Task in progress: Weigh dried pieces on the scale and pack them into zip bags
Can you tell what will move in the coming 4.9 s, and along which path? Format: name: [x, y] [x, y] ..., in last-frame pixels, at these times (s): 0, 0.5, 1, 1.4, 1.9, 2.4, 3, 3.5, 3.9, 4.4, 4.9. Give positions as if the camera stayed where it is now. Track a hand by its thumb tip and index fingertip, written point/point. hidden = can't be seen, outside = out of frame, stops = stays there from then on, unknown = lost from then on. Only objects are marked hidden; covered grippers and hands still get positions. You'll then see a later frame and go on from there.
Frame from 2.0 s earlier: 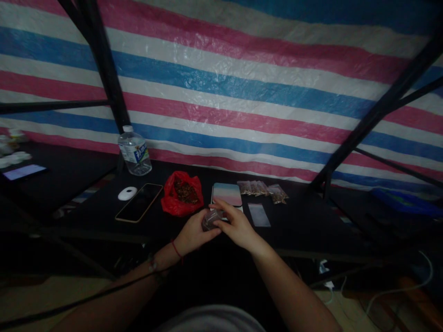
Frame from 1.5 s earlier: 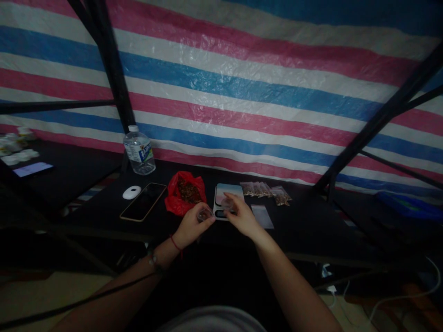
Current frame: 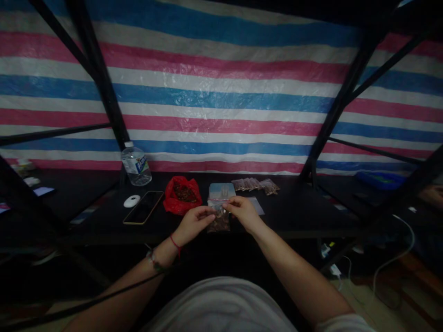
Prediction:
clear zip bag filled with dried pieces: [219, 219] [216, 216] [216, 215] [215, 221] [216, 225] [217, 220] [254, 179] [269, 186] stops
left hand: [216, 217]/[216, 213] [207, 207]/[208, 206] [208, 209]/[208, 212] [211, 214]/[211, 214] [215, 219]/[215, 220] [209, 212]/[209, 214] [205, 206]/[206, 205] [194, 203]/[195, 204] [188, 212]/[190, 214] unknown
right hand: [222, 205]/[224, 206] [218, 204]/[220, 206] [223, 209]/[224, 210] [219, 214]/[220, 214] [218, 218]/[217, 220] [223, 210]/[224, 213] [255, 183]/[256, 182] [265, 194]/[267, 188] [249, 198]/[248, 191] [223, 191]/[224, 180] [228, 194]/[228, 187]

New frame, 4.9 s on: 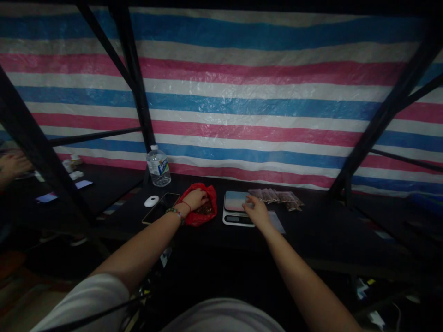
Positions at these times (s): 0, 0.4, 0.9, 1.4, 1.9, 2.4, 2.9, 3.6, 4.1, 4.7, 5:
small clear plastic cup: [247, 203] [241, 208] [217, 202] [208, 216] [207, 207] [207, 210] [205, 209] stops
right hand: [244, 204]/[245, 197] [238, 213]/[236, 202] [214, 210]/[211, 193] [208, 224]/[201, 212] [205, 212]/[207, 206] [205, 217]/[206, 213] [208, 211]/[206, 209] [202, 213]/[200, 209] [202, 216]/[201, 206] stops

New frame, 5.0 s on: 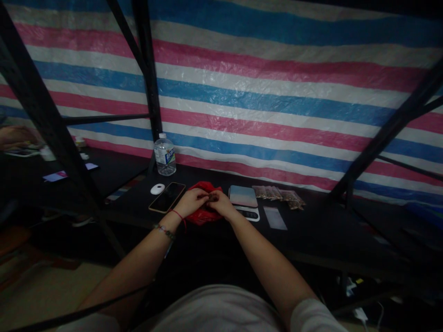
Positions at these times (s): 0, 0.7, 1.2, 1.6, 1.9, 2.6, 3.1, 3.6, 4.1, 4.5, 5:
small clear plastic cup: [213, 197] [212, 199] [211, 199] [212, 198] [213, 197] [214, 198] [219, 195] [244, 196] stops
left hand: [207, 198]/[210, 197] [208, 198]/[209, 198] [204, 195]/[207, 193] [207, 197]/[209, 195] [205, 193]/[207, 190] [208, 196]/[211, 195] [205, 193]/[211, 191] [212, 206]/[211, 203] [214, 217]/[212, 204] [212, 203]/[211, 192] [212, 202]/[215, 195]
right hand: [207, 205]/[208, 197] [206, 207]/[208, 198] [206, 207]/[208, 197] [206, 207]/[208, 198] [209, 203]/[212, 194] [209, 205]/[211, 196] [214, 199]/[216, 192] [243, 196]/[248, 191] [264, 214]/[266, 214] [268, 217]/[268, 219] [272, 215]/[270, 219]

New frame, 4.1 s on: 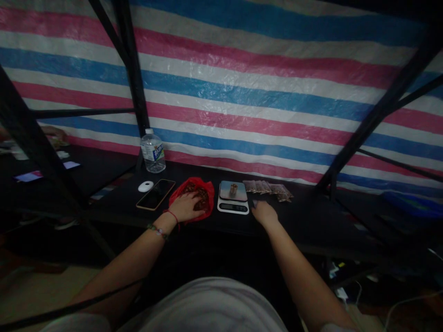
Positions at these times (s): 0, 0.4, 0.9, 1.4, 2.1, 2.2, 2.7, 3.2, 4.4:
empty clear zip bag: [258, 207] [259, 208] [260, 209] [258, 194] [235, 209] [233, 203] [230, 211] stops
left hand: [204, 212]/[203, 199] [202, 199]/[201, 188] [202, 197]/[204, 190] [212, 204]/[216, 194] [223, 213]/[221, 217] [222, 208]/[221, 212] [227, 211]/[223, 214] [226, 212]/[222, 216] [223, 219]/[223, 226]
right hand: [253, 208]/[256, 207] [257, 210]/[258, 212] [261, 208]/[259, 211] [258, 196]/[256, 198] [240, 204]/[238, 198] [235, 207]/[234, 199] [225, 215]/[221, 210] [223, 218]/[221, 217] [229, 219]/[222, 219]

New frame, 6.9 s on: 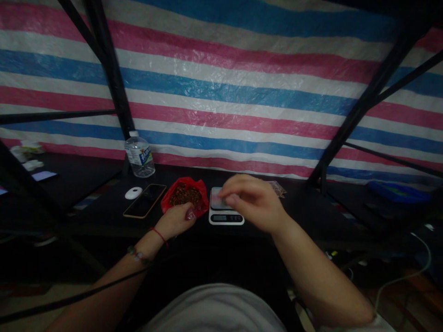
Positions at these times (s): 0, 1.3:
right hand: [228, 192]/[221, 187] [212, 188]/[209, 189]

